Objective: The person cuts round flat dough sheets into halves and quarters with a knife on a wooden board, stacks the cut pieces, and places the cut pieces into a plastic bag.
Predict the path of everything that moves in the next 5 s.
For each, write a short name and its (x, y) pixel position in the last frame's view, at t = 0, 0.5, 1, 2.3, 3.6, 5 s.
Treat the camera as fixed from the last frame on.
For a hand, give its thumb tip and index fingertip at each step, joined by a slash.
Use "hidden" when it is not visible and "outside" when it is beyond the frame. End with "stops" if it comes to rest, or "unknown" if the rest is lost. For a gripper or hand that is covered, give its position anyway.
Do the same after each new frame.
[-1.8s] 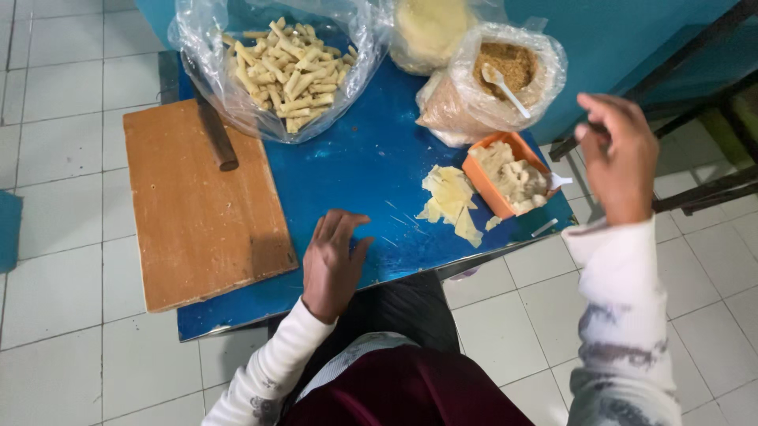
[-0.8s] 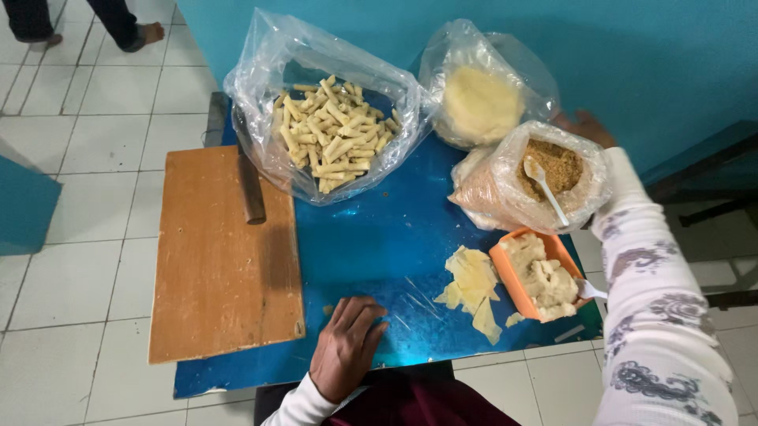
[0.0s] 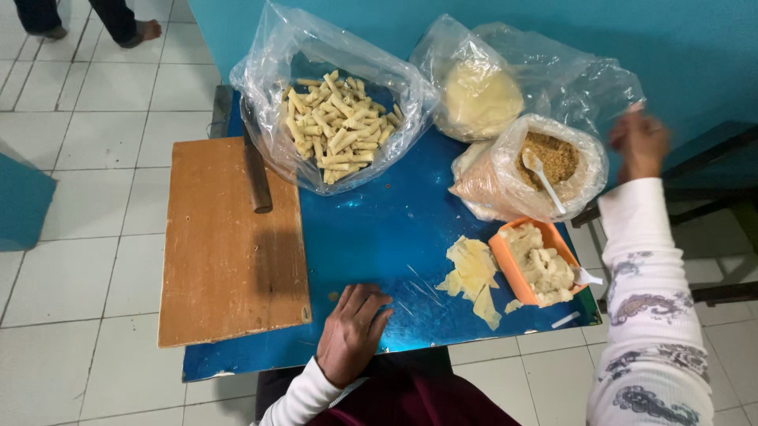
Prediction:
clear plastic bag of dough sheets: (503, 83) (508, 81) (502, 82) (501, 79) (522, 79) (522, 79)
stack of yellow dough sheets: (481, 97) (481, 97) (476, 98) (479, 94) (641, 222) (386, 288)
left hand: (390, 312)/(386, 301) (390, 312)/(388, 300) (389, 310)/(385, 298) (395, 308)/(389, 298) (378, 276)/(430, 254) (356, 293)/(372, 252)
right hand: (627, 93)/(619, 111) (593, 100)/(584, 116) (504, 83)/(507, 98) (515, 80)/(517, 88) (688, 259)/(670, 240) (390, 314)/(395, 294)

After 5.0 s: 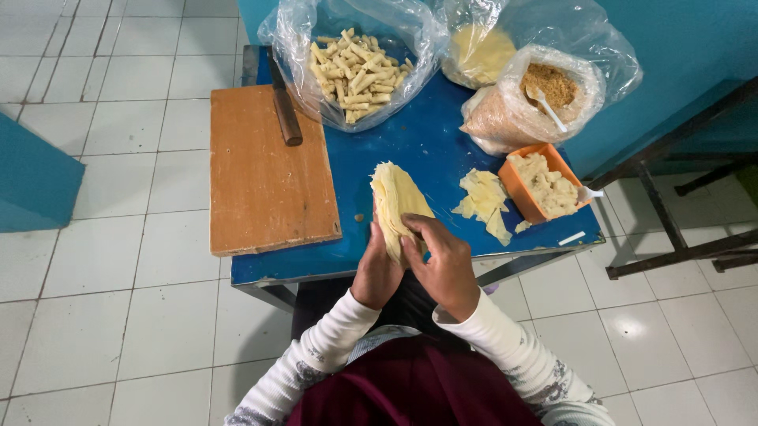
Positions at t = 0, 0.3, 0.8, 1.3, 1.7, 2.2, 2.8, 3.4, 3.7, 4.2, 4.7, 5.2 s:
knife with brown handle: (282, 98) (282, 98) (282, 98) (282, 98) (282, 98) (282, 98) (282, 98) (282, 98) (279, 99) (311, 110) (376, 195) (376, 196)
wooden cutting board: (271, 168) (271, 168) (271, 168) (271, 168) (271, 168) (271, 168) (271, 168) (271, 168) (271, 168) (275, 167) (296, 173) (297, 177)
stack of yellow dough sheets: (399, 208) (397, 209) (400, 211) (406, 214) (403, 211) (300, 197) (295, 198) (294, 199) (298, 201) (298, 201) (298, 201) (360, 198)
left hand: (372, 221)/(385, 191) (406, 236)/(386, 193) (387, 230)/(390, 200) (396, 234)/(387, 191) (377, 220)/(390, 202) (283, 188)/(268, 163) (239, 208)/(234, 185) (266, 203)/(235, 170) (319, 224)/(297, 184) (237, 201)/(215, 173) (298, 229)/(269, 183) (346, 205)/(352, 152)
right hand: (403, 235)/(407, 217) (411, 230)/(412, 220) (399, 237)/(409, 217) (418, 230)/(420, 216) (448, 216)/(437, 208) (464, 156)/(455, 135) (320, 223)/(304, 215) (332, 231)/(306, 215) (281, 124)/(284, 105) (366, 122)/(344, 108) (415, 235)/(403, 197) (411, 236)/(392, 199)

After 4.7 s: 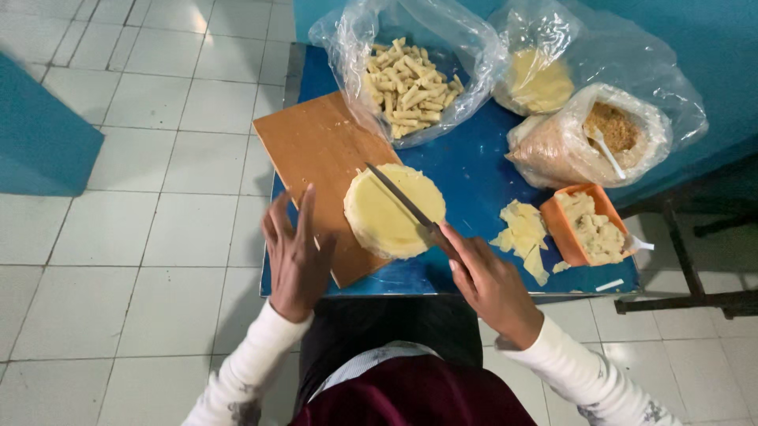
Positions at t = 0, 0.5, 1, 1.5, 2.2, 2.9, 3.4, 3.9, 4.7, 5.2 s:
knife with brown handle: (424, 221) (422, 222) (416, 226) (421, 228) (426, 233) (446, 254) (431, 236) (456, 270) (502, 247) (363, 145)
left hand: (333, 241)/(312, 193) (380, 219)/(393, 165) (382, 234)/(403, 193) (379, 228)/(399, 189) (378, 227)/(398, 189) (377, 207)/(367, 160) (385, 216)/(397, 171) (392, 228)/(409, 193) (375, 193)/(351, 163) (380, 205)/(377, 180)
right hand: (453, 263)/(448, 224) (448, 262)/(435, 224) (438, 272)/(429, 230) (440, 273)/(430, 227) (448, 277)/(434, 231) (475, 303)/(466, 257) (455, 283)/(442, 240) (478, 317)/(469, 270) (521, 301)/(531, 262) (401, 194)/(378, 151)

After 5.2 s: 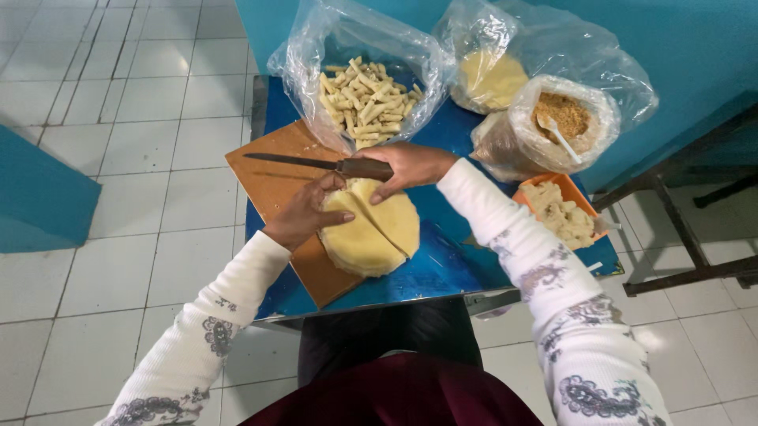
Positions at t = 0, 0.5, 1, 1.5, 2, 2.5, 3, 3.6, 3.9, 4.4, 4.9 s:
knife with brown handle: (328, 164) (348, 175) (306, 147) (369, 212) (364, 224) (392, 251) (361, 164) (312, 174) (372, 127) (421, 92) (369, 129)
stack of yellow dough sheets: (370, 227) (380, 249) (361, 232) (349, 223) (349, 226) (350, 226) (350, 224) (348, 227) (392, 208) (355, 214) (340, 243)
half-round stack of dough sheets: hidden hidden hidden hidden hidden hidden hidden hidden (313, 250) (132, 291) (53, 299)
left hand: (354, 220)/(348, 196) (360, 235)/(361, 211) (336, 207)/(333, 184) (310, 209)/(300, 174) (339, 227)/(356, 195) (339, 225)/(353, 195) (334, 208)/(325, 186) (328, 215)/(325, 185) (297, 241)/(287, 208) (67, 300)/(34, 246) (1, 286)/outside
right hand: (372, 206)/(347, 168) (389, 221)/(388, 187) (349, 192)/(354, 166) (392, 244)/(381, 201) (386, 252)/(372, 215) (431, 298)/(414, 255) (397, 202)/(395, 170) (353, 204)/(332, 190) (395, 175)/(385, 153) (403, 144)/(426, 131) (372, 189)/(367, 170)

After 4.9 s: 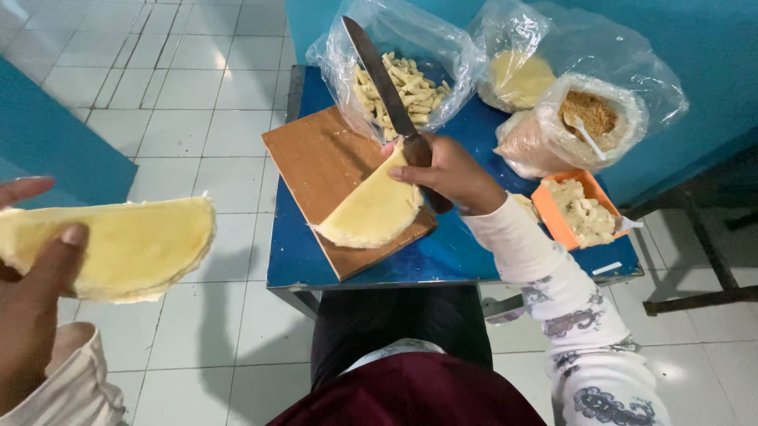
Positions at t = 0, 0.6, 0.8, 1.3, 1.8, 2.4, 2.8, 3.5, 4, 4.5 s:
knife with brown handle: (400, 118) (448, 143) (459, 149) (481, 178) (448, 164) (429, 188) (418, 232) (417, 239) (417, 238) (410, 239)
half-round stack of dough sheets: (112, 246) (378, 181) (403, 187) (452, 127) (401, 199) (384, 207) (389, 208) (394, 208) (358, 149) (341, 162)
left hand: (74, 228)/(42, 183) (348, 168)/(343, 155) (378, 174)/(374, 165) (431, 112)/(426, 103) (377, 192)/(372, 187) (358, 204)/(355, 204) (355, 210)/(357, 208) (370, 211)/(354, 191) (331, 139)/(329, 130) (373, 208)/(389, 170)
right hand: (399, 175)/(395, 158) (445, 170)/(425, 159) (459, 162)/(432, 160) (492, 162)/(452, 153) (437, 188)/(430, 168) (417, 192)/(422, 166) (427, 268)/(430, 255) (426, 272)/(433, 263) (428, 271)/(433, 259) (419, 271)/(431, 267)

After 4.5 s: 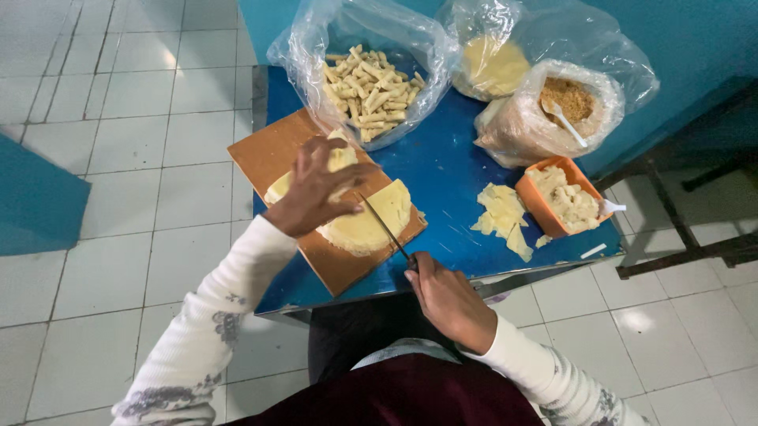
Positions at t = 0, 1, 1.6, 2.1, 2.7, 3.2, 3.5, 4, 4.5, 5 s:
knife with brown handle: (396, 240) (390, 230) (419, 261) (398, 181) (415, 170) (417, 159) (416, 157) (468, 171) (318, 117) (314, 128)
stack of yellow dough sheets: (367, 221) (370, 217) (370, 217) (367, 221) (387, 217) (409, 212) (394, 217) (363, 208) (302, 184) (246, 151)
half-round stack of dough sheets: (310, 172) (310, 172) (310, 172) (310, 172) (323, 177) (310, 180) (310, 180) (310, 180) (308, 184) (307, 187)
quarter-round stack of dough sheets: hidden hidden hidden hidden (412, 209) (434, 206) (434, 207) (445, 205) (304, 174) (247, 146)
left hand: (354, 212)/(367, 171) (366, 232)/(388, 192) (364, 226)/(388, 186) (320, 168)/(296, 146) (325, 173)/(312, 165) (365, 185)/(345, 138) (403, 216)/(408, 180) (374, 200)/(357, 186) (297, 166)/(294, 158) (236, 133)/(243, 136)
right hand: (408, 272)/(420, 267) (392, 247)/(404, 242) (438, 294)/(454, 290) (402, 203)/(396, 173) (425, 206)/(418, 182) (441, 204)/(438, 182) (440, 207)/(436, 184) (451, 202)/(447, 186) (321, 164)/(322, 148) (321, 171)/(333, 145)

